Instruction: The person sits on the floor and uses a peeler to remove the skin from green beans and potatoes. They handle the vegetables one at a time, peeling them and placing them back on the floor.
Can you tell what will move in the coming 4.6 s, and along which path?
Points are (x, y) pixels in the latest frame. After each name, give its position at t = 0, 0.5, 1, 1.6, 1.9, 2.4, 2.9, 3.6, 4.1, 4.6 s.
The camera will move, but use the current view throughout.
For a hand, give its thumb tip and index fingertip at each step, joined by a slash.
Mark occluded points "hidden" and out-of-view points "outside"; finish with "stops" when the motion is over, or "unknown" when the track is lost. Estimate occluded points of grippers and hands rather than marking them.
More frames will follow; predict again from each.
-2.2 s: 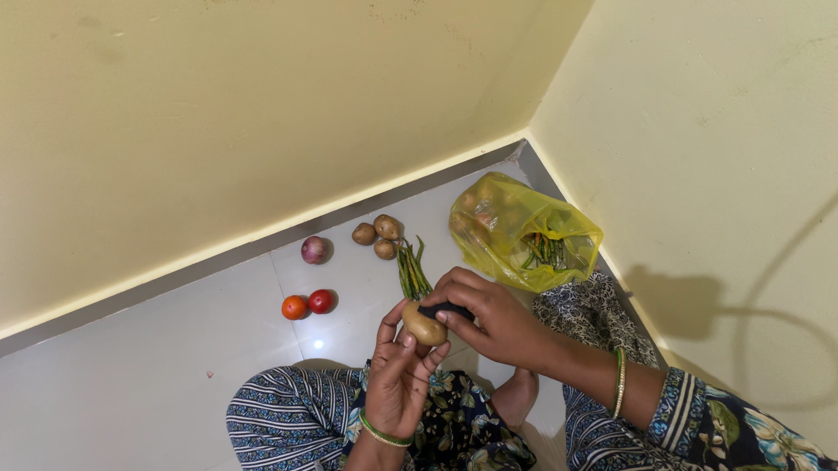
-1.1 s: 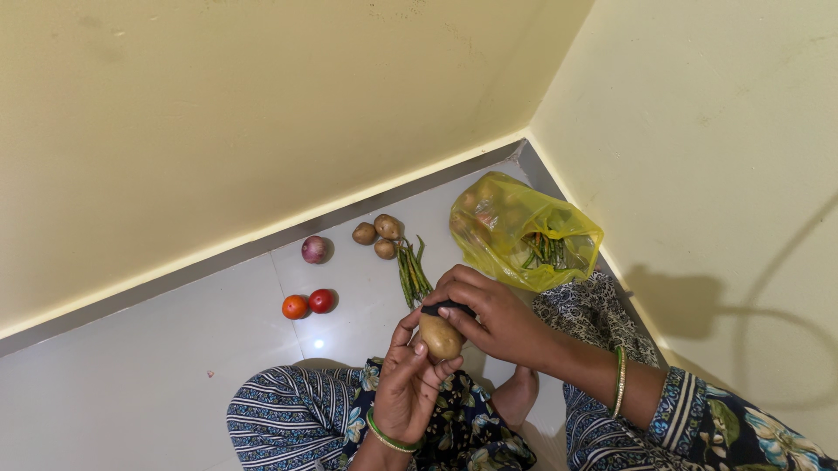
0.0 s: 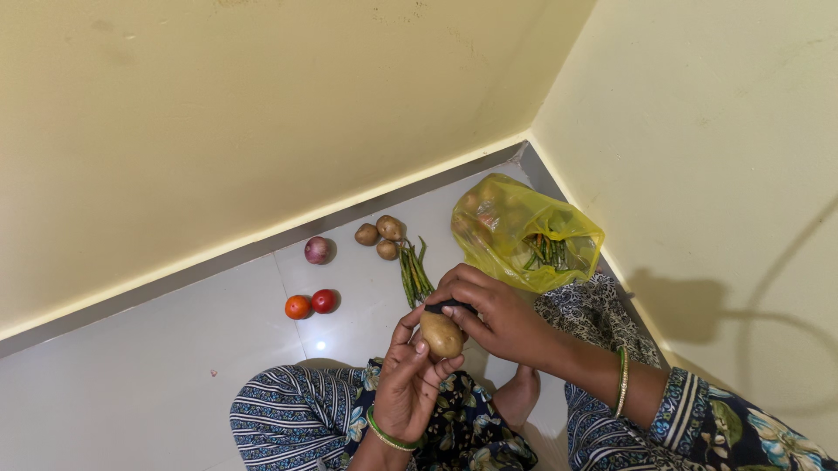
light brown potato: (441, 334) (428, 325) (446, 337) (428, 323) (439, 332) (439, 334) (430, 326) (440, 331) stops

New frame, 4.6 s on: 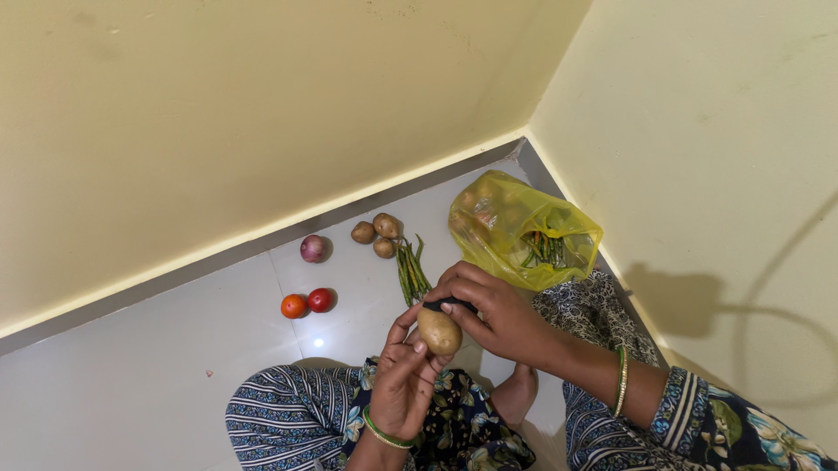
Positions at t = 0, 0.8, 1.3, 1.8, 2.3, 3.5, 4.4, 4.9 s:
right hand: (448, 310)/(430, 298) (445, 315)/(430, 304) (447, 315)/(431, 303) (446, 316)/(430, 305) (450, 310)/(432, 298) (448, 313)/(431, 301) (445, 312)/(431, 304) (442, 328)/(431, 315)

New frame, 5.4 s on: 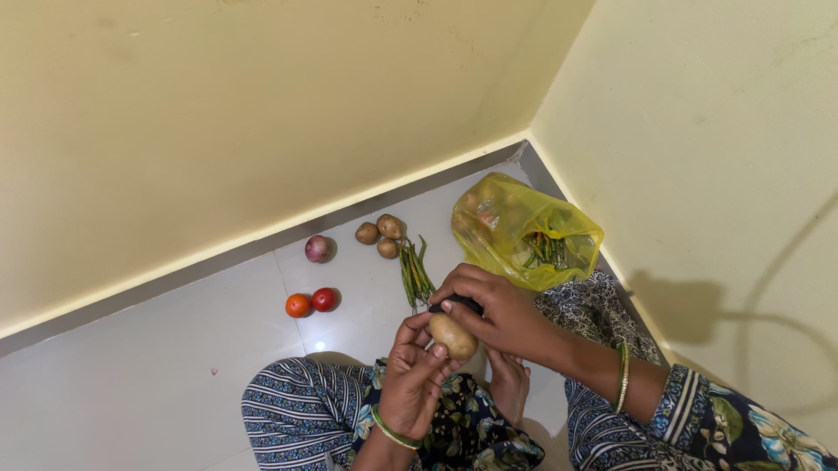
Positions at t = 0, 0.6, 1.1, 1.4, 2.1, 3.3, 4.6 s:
light brown potato: (453, 336) (424, 321) (428, 322) (425, 308) (462, 287) (463, 289) (432, 326)
flat black scrubber-like peeler: (457, 305) (444, 317) (447, 299) (448, 298) (472, 277) (473, 277) (439, 313)
left hand: (441, 344)/(436, 314) (416, 332)/(411, 306) (419, 332)/(408, 306) (429, 328)/(402, 303) (483, 404)/(477, 375) (451, 437)/(456, 393) (426, 330)/(438, 317)
right hand: (448, 308)/(439, 302) (437, 324)/(428, 311) (438, 309)/(428, 293) (433, 322)/(424, 288) (446, 302)/(445, 278) (445, 305)/(444, 278) (428, 327)/(421, 304)

